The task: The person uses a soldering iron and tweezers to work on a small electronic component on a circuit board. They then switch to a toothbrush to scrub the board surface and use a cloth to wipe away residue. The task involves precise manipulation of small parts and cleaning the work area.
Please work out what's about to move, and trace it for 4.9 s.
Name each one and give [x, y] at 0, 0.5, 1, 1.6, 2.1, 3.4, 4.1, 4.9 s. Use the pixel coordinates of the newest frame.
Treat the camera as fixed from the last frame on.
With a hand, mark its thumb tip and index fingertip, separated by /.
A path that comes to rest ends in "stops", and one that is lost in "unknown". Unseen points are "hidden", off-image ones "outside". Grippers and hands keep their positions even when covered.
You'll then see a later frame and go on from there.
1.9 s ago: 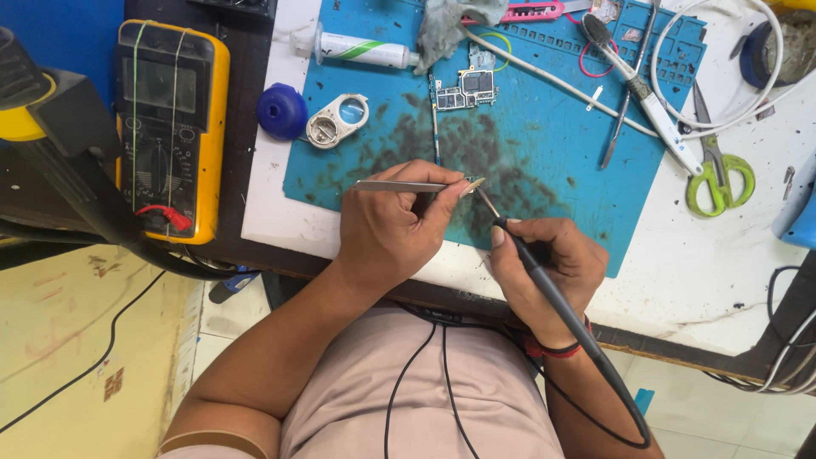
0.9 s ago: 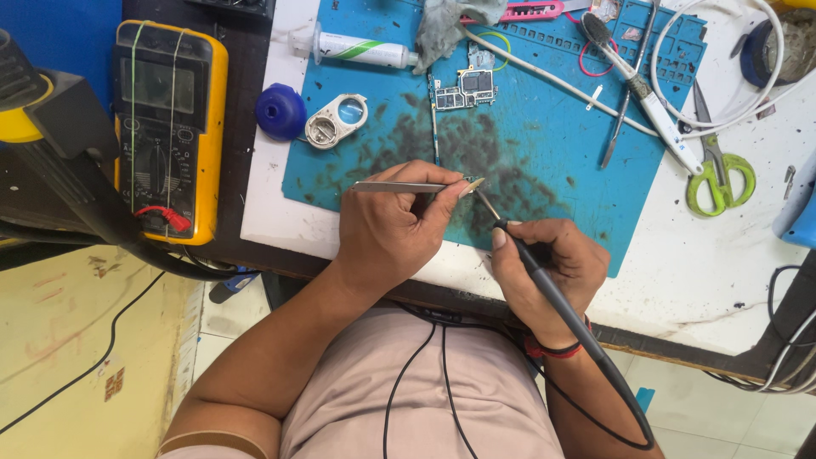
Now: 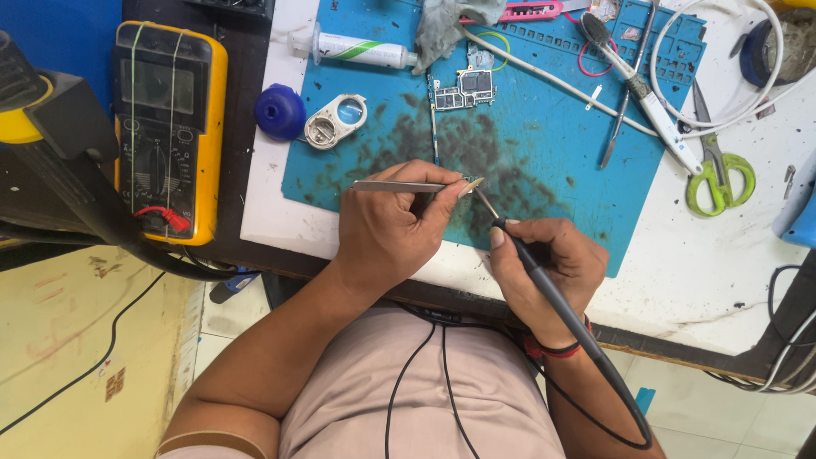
black soldering iron: [551, 292] [551, 293] [550, 291] [550, 292] [550, 293] [562, 288] [482, 250] [494, 248]
metal tweezers: [405, 187] [405, 187] [405, 187] [405, 187] [405, 188] [406, 185] [333, 200] [320, 208]
phone circuit board: [463, 92] [463, 92] [463, 92] [463, 92] [463, 92] [463, 92] [452, 85] [503, 154]
left hand: [463, 184]/[452, 181] [462, 185]/[451, 182] [462, 186]/[453, 182] [463, 184]/[452, 181] [463, 186]/[452, 182] [461, 184]/[449, 180] [401, 187]/[395, 181] [389, 198]/[379, 182]
right hand: [500, 230]/[513, 231] [502, 232]/[515, 234] [500, 228]/[514, 229] [500, 230]/[513, 230] [502, 233]/[515, 234] [513, 221]/[523, 202] [456, 213]/[465, 165] [470, 205]/[486, 170]

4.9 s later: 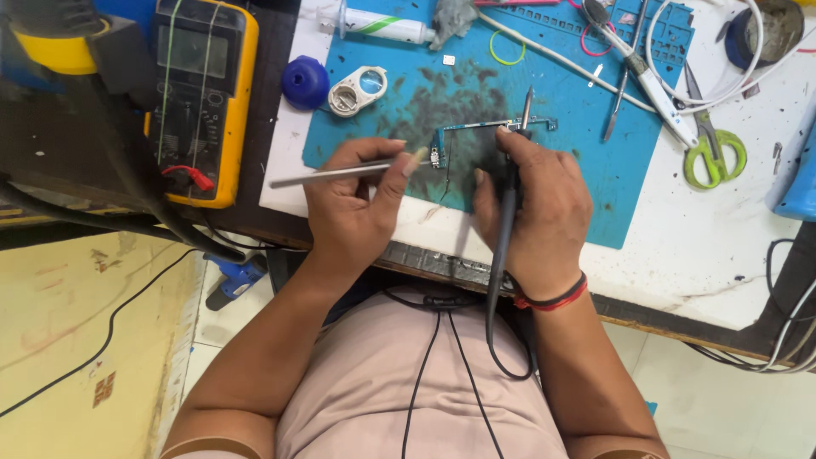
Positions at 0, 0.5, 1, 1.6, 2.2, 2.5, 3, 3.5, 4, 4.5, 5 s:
black soldering iron: [507, 210] [520, 250] [521, 255] [516, 251] stops
metal tweezers: [347, 172] [375, 180] [382, 186] stops
phone circuit board: [514, 129] [522, 156] stops
left hand: [412, 163]/[401, 151] [428, 167]/[415, 161] [431, 169]/[419, 165] stops
right hand: [485, 173]/[501, 135] [475, 195]/[492, 171] [471, 210]/[485, 206] [467, 207]/[481, 203] stops

